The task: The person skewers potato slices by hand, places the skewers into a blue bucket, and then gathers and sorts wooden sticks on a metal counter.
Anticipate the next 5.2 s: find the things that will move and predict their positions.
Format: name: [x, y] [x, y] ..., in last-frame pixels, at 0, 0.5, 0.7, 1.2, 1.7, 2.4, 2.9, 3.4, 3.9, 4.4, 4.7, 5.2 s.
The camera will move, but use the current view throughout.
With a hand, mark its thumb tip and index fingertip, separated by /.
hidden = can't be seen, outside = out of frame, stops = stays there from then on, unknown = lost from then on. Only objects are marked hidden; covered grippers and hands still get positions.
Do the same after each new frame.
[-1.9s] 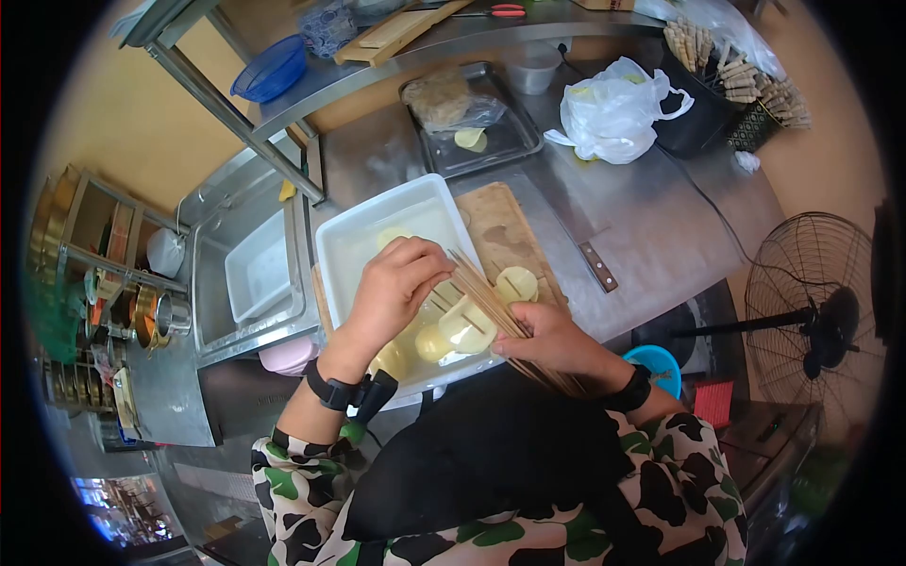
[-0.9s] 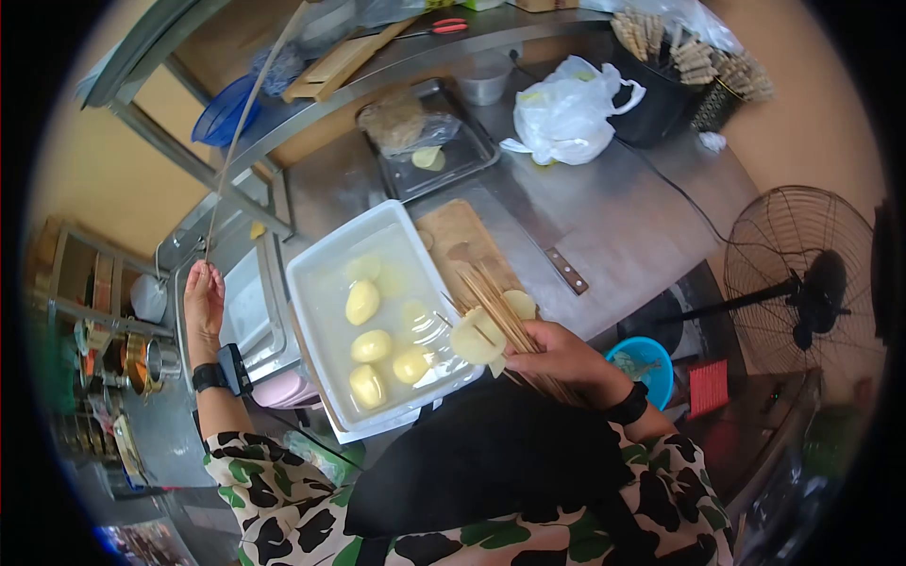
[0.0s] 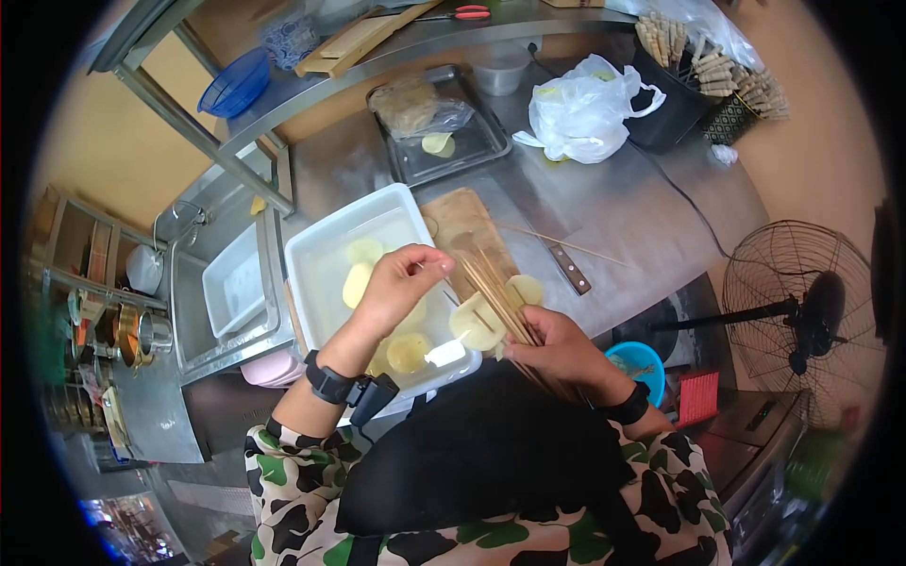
bundle of skewers with potato slices: [510, 320] [508, 324] [508, 326] [504, 326] [530, 323] [538, 323] [536, 320] [564, 317] [539, 314] [524, 323] [514, 317] [498, 316]
single wooden skewer: hidden hidden hidden [476, 300] [387, 159] [591, 237] stops
single wooden skewer: hidden hidden hidden hidden hidden hidden [502, 284] [414, 79] [565, 244] stops
round potato slice: hidden hidden hidden hidden hidden hidden hidden hidden hidden hidden [356, 233] [384, 265]
left hand: [446, 265]/[449, 267] [449, 272]/[453, 279] [451, 270]/[455, 279] [444, 274]/[446, 278] [243, 200]/[250, 202] [493, 252]/[494, 249] [483, 234]/[481, 238] [307, 170]/[313, 166] [377, 213]/[378, 208] [374, 251]/[360, 243] [352, 234]/[354, 228] [378, 258]/[383, 248]
right hand: [508, 351]/[513, 343] [504, 352]/[505, 345] [504, 355]/[505, 348] [503, 341]/[504, 346] [526, 342]/[530, 348] [532, 343]/[531, 343] [531, 341]/[532, 344] [564, 334]/[563, 339] [541, 342]/[543, 337] [524, 354]/[527, 347] [515, 345]/[514, 339] [493, 343]/[497, 338]

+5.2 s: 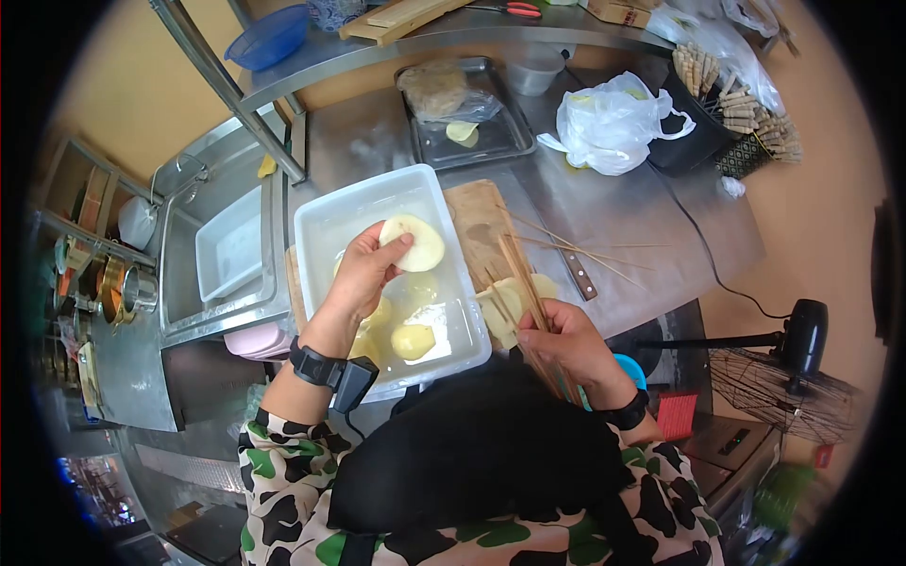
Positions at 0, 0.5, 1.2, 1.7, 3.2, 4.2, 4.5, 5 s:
round potato slice: [412, 243] [433, 252] [460, 289] [467, 291] hidden hidden hidden hidden
round potato slice: hidden hidden hidden hidden [425, 243] [457, 269] [452, 276] [472, 286]
left hand: [409, 235]/[413, 226] [437, 250]/[439, 236] [451, 284]/[456, 270] [450, 273]/[459, 269] [425, 238]/[428, 230] [461, 268]/[465, 259] [456, 276]/[462, 266] [466, 280]/[474, 273]
right hand: [520, 335]/[523, 331] [511, 349]/[514, 346] [508, 347]/[510, 345] [513, 351]/[494, 326] [525, 323]/[524, 324] [510, 336]/[509, 335] stops

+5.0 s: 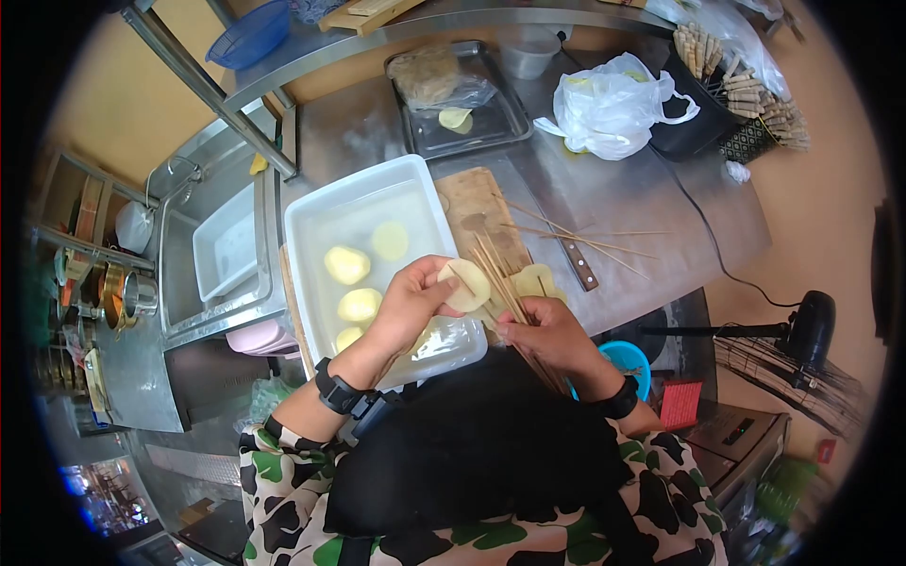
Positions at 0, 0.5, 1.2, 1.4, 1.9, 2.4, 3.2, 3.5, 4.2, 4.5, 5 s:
bundle of skewers with potato slices: [511, 300] [511, 298] [523, 284] [519, 287] [516, 300] [521, 307] [514, 311] [514, 312] [519, 311] [513, 311] [511, 314]
round potato slice: [389, 241] [389, 241] hidden hidden hidden [428, 291] [445, 269] [453, 280] [494, 305] [488, 311] [485, 313]
left hand: [456, 278]/[465, 270] [458, 268]/[466, 265] [386, 248]/[383, 221] [380, 252]/[382, 230] [403, 301]/[408, 271] [427, 290]/[423, 285] [444, 272]/[441, 251] [456, 286]/[453, 258] [406, 305]/[405, 281] [404, 316]/[402, 296] [409, 317]/[409, 310]
right hand: [501, 327]/[503, 329] [505, 333]/[490, 314] [523, 305]/[521, 311] [520, 308]/[519, 316] [513, 321]/[515, 329] [511, 333]/[512, 337] [502, 339]/[504, 339] [501, 337]/[504, 339] [516, 332]/[526, 336] [513, 329]/[519, 339] [510, 333]/[512, 341]

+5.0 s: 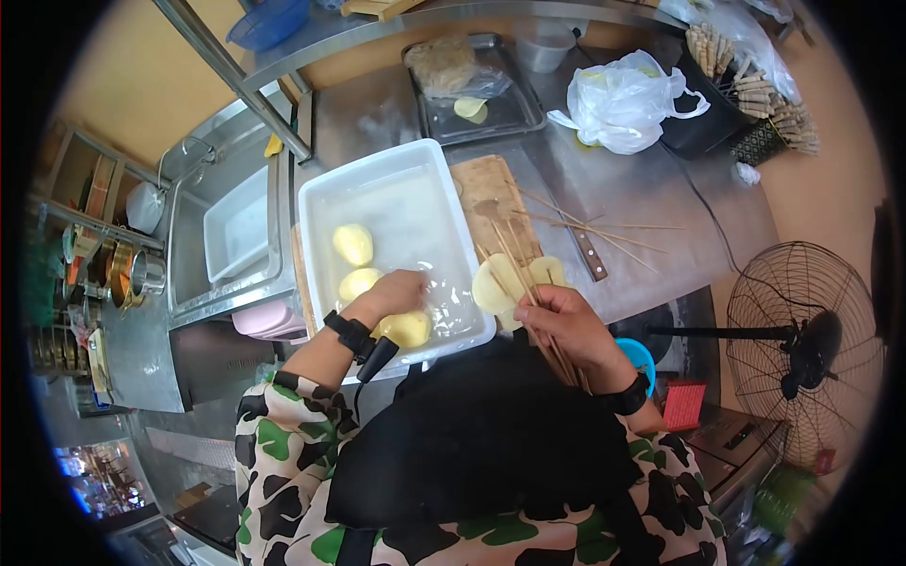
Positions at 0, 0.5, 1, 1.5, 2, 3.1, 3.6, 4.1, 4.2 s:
bundle of skewers with potato slices: [522, 291] [518, 295] [517, 295] [518, 294] [518, 294] [547, 293] [548, 300] [550, 325] [553, 332]
round potato slice: hidden [428, 238] [450, 241] [469, 262] [474, 266] [537, 266] hidden hidden hidden
bunch of bare wooden skewers: hidden hidden hidden hidden hidden hidden [554, 302] [588, 323] [595, 343]
left hand: [418, 298]/[419, 292] [422, 234]/[425, 230] [446, 245]/[442, 230] [465, 268]/[464, 243] [460, 260]/[471, 247] [513, 292]/[524, 270] [534, 259]/[541, 276] [576, 267]/[580, 284] [586, 285]/[588, 300]
right hand: [521, 310]/[522, 318] [504, 319]/[510, 322] [504, 320]/[510, 324] unknown

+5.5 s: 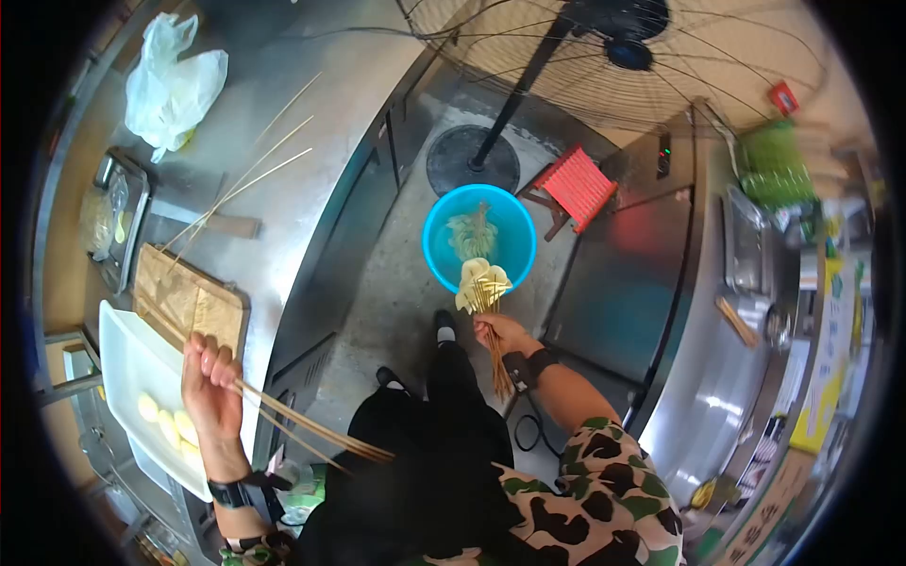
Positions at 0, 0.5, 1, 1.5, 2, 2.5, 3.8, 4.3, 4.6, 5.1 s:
bundle of skewers with potato slices: [486, 304] [455, 256] [458, 219] stops
bunch of bare wooden skewers: [255, 393] [275, 302] [282, 281] [207, 317] [152, 431] [148, 499] [89, 461] hidden [111, 272] [91, 406]
left hand: [190, 343]/[197, 349] [247, 286]/[258, 294] [263, 272]/[272, 283] [203, 317]/[218, 319] [133, 451]/[136, 440] [125, 501]/[130, 503] [79, 461]/[75, 453] unknown
right hand: [475, 315]/[478, 318] [447, 259]/[451, 258] [476, 196]/[466, 200] [355, 306]/[339, 292] [220, 426]/[227, 425] [193, 256]/[184, 244] [99, 470]/[100, 463] [67, 429]/[70, 421] [136, 307]/[146, 307] [142, 424]/[163, 434]

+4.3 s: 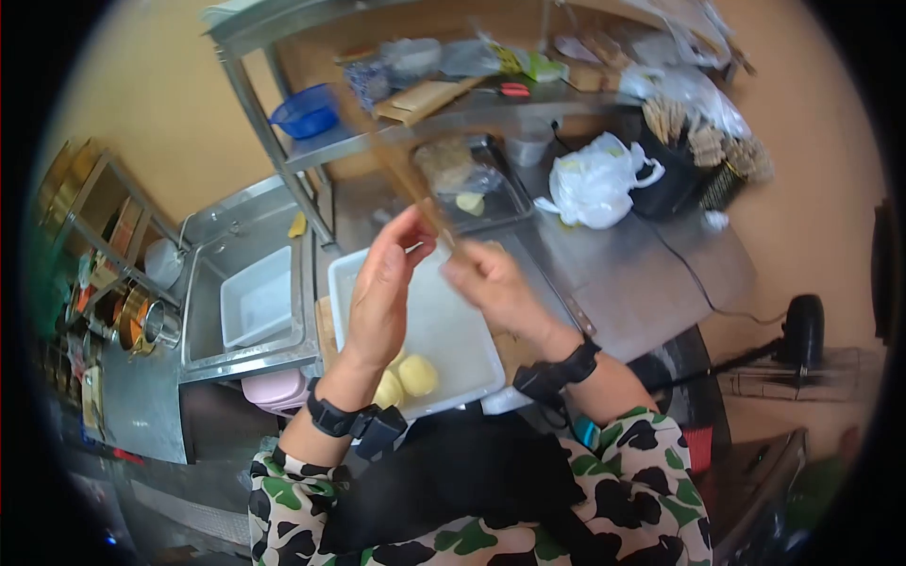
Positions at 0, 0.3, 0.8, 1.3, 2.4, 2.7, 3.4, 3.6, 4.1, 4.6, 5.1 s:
bunch of bare wooden skewers: [418, 191] [527, 249] [469, 293] [468, 298] [456, 308] [453, 312] [480, 322] [512, 319] [581, 397] [644, 512] outside
left hand: [386, 239]/[416, 210] [432, 298]/[445, 289] [476, 281]/[497, 274] [476, 289]/[493, 271] [462, 311]/[473, 303] [464, 319]/[469, 310] [493, 317]/[495, 315] [523, 321]/[525, 317] [595, 386]/[611, 388] [659, 516]/[666, 518] unknown
right hand: [446, 269]/[447, 269] [525, 291]/[518, 295] [490, 358]/[497, 383] [494, 357]/[469, 371] [488, 359]/[468, 383] [483, 366]/[459, 380] [518, 364]/[500, 370] [542, 368]/[524, 372] [582, 444]/[569, 441] [614, 551]/[607, 545] outside

